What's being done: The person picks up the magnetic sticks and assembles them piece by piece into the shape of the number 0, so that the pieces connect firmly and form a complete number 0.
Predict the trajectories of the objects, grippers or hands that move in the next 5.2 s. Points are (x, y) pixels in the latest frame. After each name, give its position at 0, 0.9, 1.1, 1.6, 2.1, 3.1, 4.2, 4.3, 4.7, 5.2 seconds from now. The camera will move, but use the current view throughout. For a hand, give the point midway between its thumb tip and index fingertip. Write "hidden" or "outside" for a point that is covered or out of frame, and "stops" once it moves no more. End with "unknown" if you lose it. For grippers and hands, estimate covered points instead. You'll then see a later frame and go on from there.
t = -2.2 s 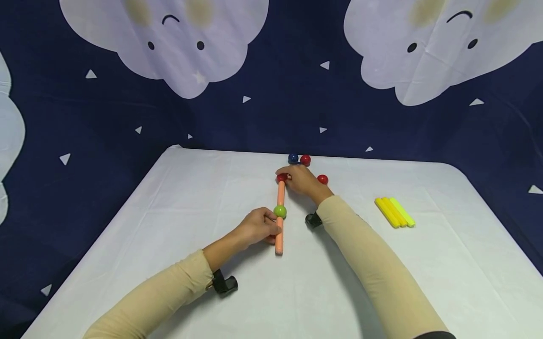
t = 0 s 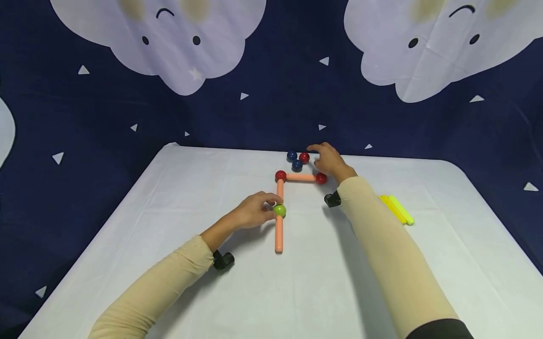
red magnetic ball: (305, 158) (311, 161) (314, 162) (315, 162) (320, 156) (318, 162) (308, 238) (305, 244) (294, 257) (286, 256)
right hand: (313, 156) (313, 159) (313, 161) (316, 161) (320, 157) (316, 165) (307, 240) (303, 245) (291, 260) (283, 258)

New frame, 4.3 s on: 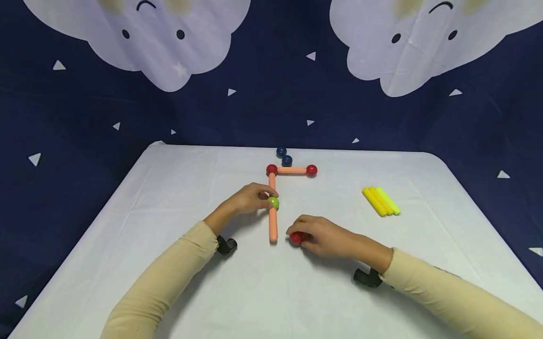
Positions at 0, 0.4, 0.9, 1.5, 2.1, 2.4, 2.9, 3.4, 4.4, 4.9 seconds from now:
red magnetic ball: (296, 238) (286, 252) (278, 251) stops
yellow magnetic stick: (374, 202) (374, 202) (374, 202) (374, 202) (374, 202) (374, 202) (374, 202) (374, 202) (361, 205) (357, 206)
left hand: (276, 201) (276, 201) (277, 201) (277, 201) (277, 202) (277, 202) (277, 201) (271, 213) (278, 250) (276, 250)
right hand: (295, 240) (283, 254) (276, 254) (275, 251) (274, 252) (282, 243) (350, 202) (377, 198) (363, 205) (358, 206)

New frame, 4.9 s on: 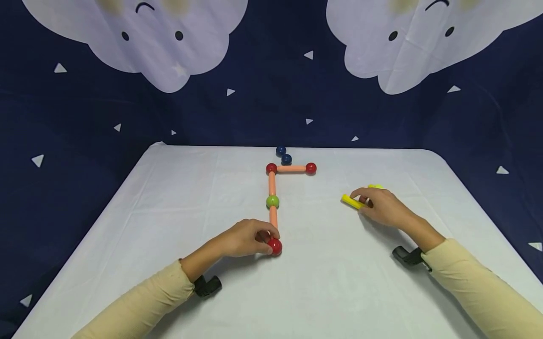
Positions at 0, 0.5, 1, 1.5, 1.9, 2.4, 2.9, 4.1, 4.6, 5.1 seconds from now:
yellow magnetic stick: (356, 203) (341, 210) (327, 217) (317, 233) (310, 237) (300, 245) stops
right hand: (358, 204) (344, 210) (328, 217) (318, 233) (310, 237) (301, 245) (302, 246) (304, 160) (292, 153) (290, 158)

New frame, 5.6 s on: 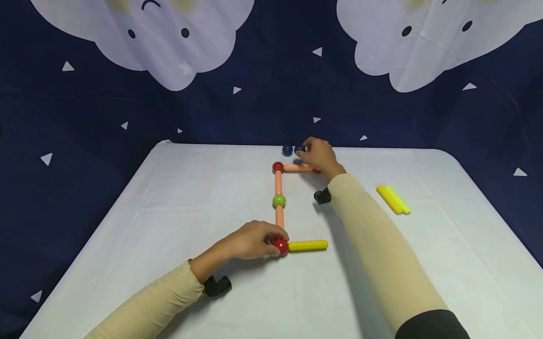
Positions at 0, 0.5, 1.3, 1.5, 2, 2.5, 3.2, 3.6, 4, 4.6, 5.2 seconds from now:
red magnetic ball: (281, 247) (278, 237) stops
yellow magnetic stick: (308, 246) (305, 237) stops
blue magnetic ball: (300, 151) (304, 158) (318, 161) (328, 174) (351, 210) (356, 225) (340, 231) (331, 235) stops
left hand: (284, 251) (282, 239) (282, 240) (281, 239) (279, 239) (281, 238) (280, 238) (281, 238) (281, 237) (282, 236) (273, 206)
right hand: (302, 151) (306, 159) (317, 162) (326, 175) (352, 212) (356, 227) (340, 233) (330, 237) (329, 238) (331, 234) (368, 201)

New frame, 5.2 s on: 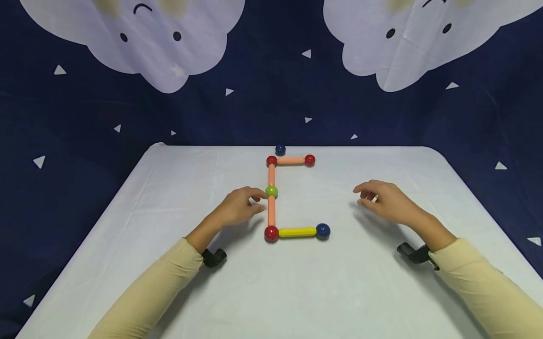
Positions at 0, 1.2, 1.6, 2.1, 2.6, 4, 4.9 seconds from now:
yellow magnetic stick: hidden (369, 198) (367, 199) (360, 201) (341, 198) (320, 208) (318, 208)
left hand: (267, 204) (276, 189) stops
right hand: (358, 198) (372, 194) (368, 195) (357, 194) (338, 191) (320, 200) (318, 201)

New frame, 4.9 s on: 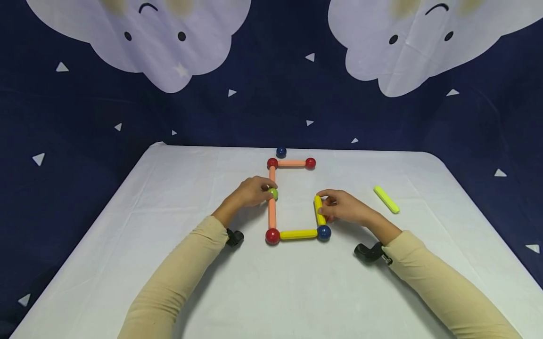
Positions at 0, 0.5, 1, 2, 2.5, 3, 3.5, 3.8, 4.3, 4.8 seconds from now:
blue magnetic ball: (281, 152) (281, 152) (281, 152) (281, 152) (281, 152) (281, 152) (281, 152) (284, 151) (290, 148) (305, 156)
right hand: (319, 204) (317, 205) (321, 185) (287, 149) (284, 151) (302, 146) (283, 149) (282, 154) (286, 149) (300, 158)

